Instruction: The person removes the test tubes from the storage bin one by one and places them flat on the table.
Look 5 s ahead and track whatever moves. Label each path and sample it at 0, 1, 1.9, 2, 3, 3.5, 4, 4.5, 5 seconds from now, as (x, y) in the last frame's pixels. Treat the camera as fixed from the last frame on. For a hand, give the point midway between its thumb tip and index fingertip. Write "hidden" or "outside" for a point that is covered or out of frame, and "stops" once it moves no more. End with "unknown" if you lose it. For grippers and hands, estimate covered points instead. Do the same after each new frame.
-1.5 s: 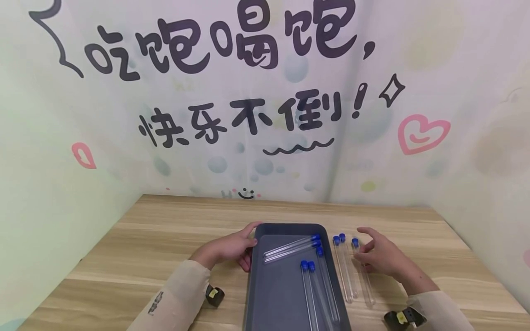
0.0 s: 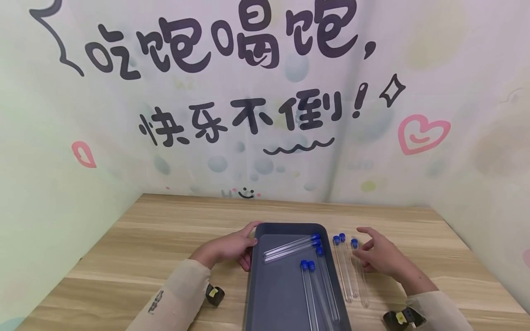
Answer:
right hand: (354, 240) (347, 233) (323, 229) (317, 230) (293, 236) (293, 245) (289, 249) (288, 257) (290, 257)

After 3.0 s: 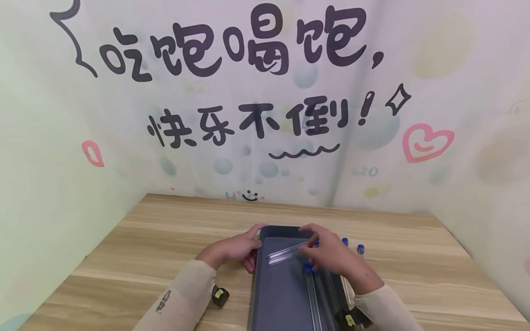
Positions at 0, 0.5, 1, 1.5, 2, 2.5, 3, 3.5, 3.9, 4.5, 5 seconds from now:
clear test tube with blue cap: (314, 302) (314, 302) (310, 302) (306, 301) (306, 299) (307, 295) (307, 289) (309, 279) (314, 267) (345, 261) (363, 267)
right hand: (298, 239) (297, 249) (294, 253) (293, 261) (294, 260) (294, 250) (295, 241) (299, 231) (308, 222) (341, 216) (361, 232)

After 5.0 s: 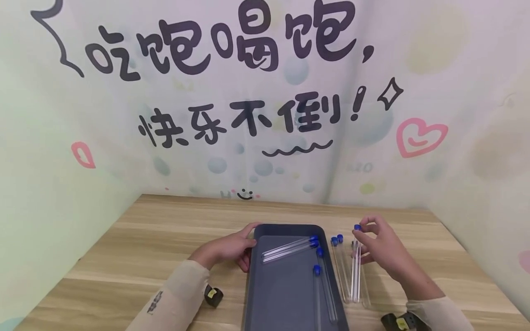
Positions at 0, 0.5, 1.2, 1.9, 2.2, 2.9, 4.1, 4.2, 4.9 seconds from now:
clear test tube with blue cap: (357, 264) (370, 265) (376, 270) (373, 276) (374, 278) stops
right hand: (354, 228) (362, 233) (367, 240) (363, 247) (362, 250) (362, 249) (358, 237) (355, 236) (319, 246)

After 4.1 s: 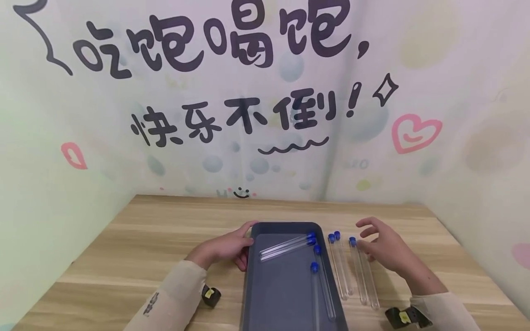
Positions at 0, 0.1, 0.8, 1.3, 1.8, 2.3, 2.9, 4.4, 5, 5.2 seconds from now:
clear test tube with blue cap: (316, 303) (316, 303) (316, 303) (316, 303) (316, 303) (313, 305) (295, 303) (290, 301) (293, 299) (294, 296)
right hand: (355, 234) (352, 233) (316, 244) (301, 250) (302, 259) (300, 263) (293, 261) (276, 270) (279, 266) (280, 260)

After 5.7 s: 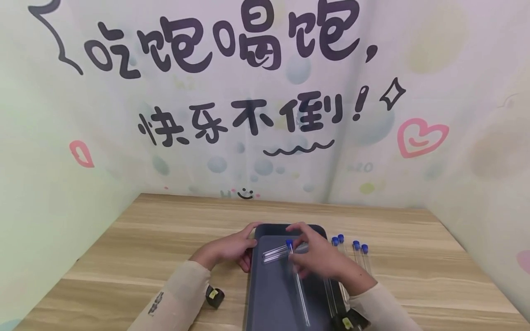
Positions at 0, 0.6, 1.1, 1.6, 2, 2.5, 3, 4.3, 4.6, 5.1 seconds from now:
clear test tube with blue cap: (299, 284) (319, 265) (345, 266) (361, 271) (370, 270) (379, 269) (383, 270) (381, 277) stops
right hand: (286, 242) (312, 223) (337, 225) (353, 232) (363, 230) (371, 233) (375, 237) (371, 247) stops

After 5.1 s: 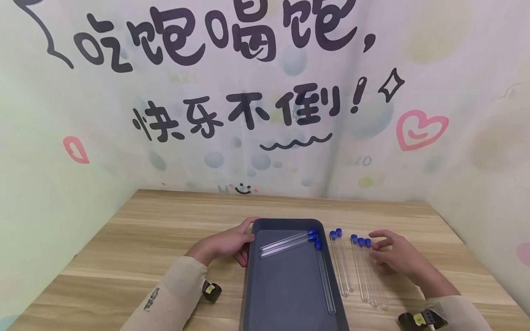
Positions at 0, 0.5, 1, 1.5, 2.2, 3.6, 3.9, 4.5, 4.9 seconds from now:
clear test tube with blue cap: (325, 279) (325, 279) (325, 279) (325, 279) (325, 279) (325, 279) (324, 278) (309, 279) (300, 280)
right hand: (368, 244) (369, 243) (370, 239) (364, 236) (329, 224) (291, 232) stops

